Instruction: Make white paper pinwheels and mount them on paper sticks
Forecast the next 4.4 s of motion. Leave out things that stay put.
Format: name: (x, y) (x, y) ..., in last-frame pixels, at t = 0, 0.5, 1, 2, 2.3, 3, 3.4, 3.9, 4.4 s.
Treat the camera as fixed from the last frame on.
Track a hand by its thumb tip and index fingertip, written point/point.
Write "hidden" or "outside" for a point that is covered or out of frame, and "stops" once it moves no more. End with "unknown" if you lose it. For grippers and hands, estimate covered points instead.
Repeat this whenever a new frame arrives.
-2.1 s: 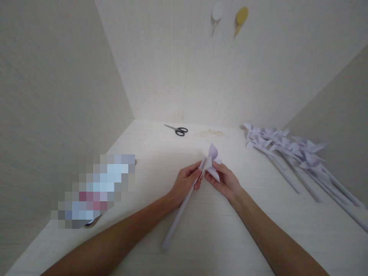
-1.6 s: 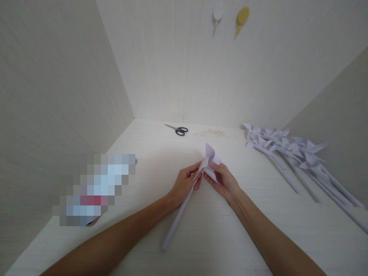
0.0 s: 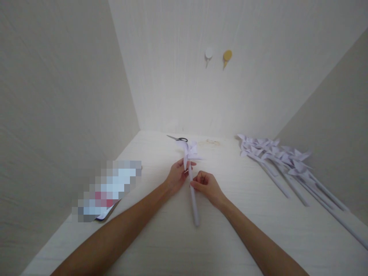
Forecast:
white paper pinwheel on a paper stick: (190, 169) (193, 166) (193, 165) (195, 166) (195, 167) (193, 166) (188, 163) (187, 153) (284, 145)
left hand: (191, 162)/(193, 163) (196, 167)/(197, 163) (197, 167)/(197, 165) (198, 169)/(200, 166) (198, 170)/(200, 166) (197, 167)/(198, 164) (191, 163)/(191, 158) (190, 161)/(190, 157) (192, 164)/(192, 160)
right hand: (190, 183)/(200, 185) (211, 172)/(215, 158) (207, 179)/(198, 168) (212, 179)/(204, 169) (213, 179)/(208, 166) (210, 179)/(201, 169) (194, 182)/(198, 185) (200, 177)/(198, 170) (290, 170)/(290, 168)

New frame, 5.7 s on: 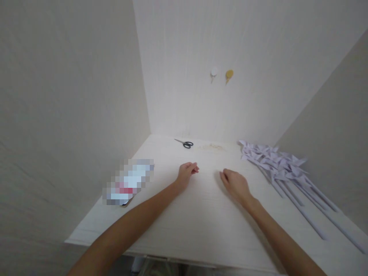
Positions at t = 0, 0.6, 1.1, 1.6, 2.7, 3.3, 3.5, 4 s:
left hand: (197, 163)/(196, 170) (201, 172)/(200, 178) (128, 192)/(126, 182) (122, 193)/(122, 185) (124, 191)/(122, 186) stops
right hand: (223, 173)/(225, 180) (202, 178)/(203, 184) (200, 179)/(203, 185) (201, 179)/(203, 185) (201, 179)/(203, 185) (227, 166)/(230, 160) (224, 168)/(227, 162) (224, 168)/(227, 162)

